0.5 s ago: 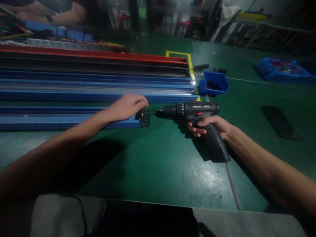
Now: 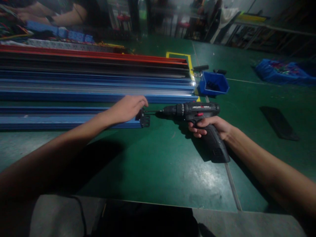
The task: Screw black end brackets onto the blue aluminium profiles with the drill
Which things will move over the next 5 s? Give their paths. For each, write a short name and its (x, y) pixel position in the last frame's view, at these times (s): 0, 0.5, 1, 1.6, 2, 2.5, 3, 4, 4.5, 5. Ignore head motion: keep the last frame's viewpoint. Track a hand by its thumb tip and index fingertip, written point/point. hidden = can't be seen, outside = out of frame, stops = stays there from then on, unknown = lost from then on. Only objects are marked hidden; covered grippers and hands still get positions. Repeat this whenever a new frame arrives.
right hand: (199, 126)/(192, 126) (198, 126)/(192, 125) (199, 126)/(190, 126) (199, 125)/(191, 126) (199, 125)/(190, 126) (199, 123)/(191, 124) (197, 122)/(191, 122) (197, 121)/(191, 121) stops

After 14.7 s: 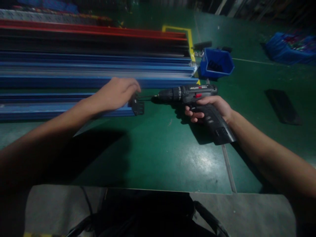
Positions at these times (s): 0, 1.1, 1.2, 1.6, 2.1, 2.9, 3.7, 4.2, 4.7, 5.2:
right hand: (197, 103)/(187, 106) (196, 103)/(188, 106) (196, 103)/(188, 106) (197, 103)/(188, 106) (198, 106)/(189, 107) (198, 108)/(189, 109) (198, 110)/(189, 112) stops

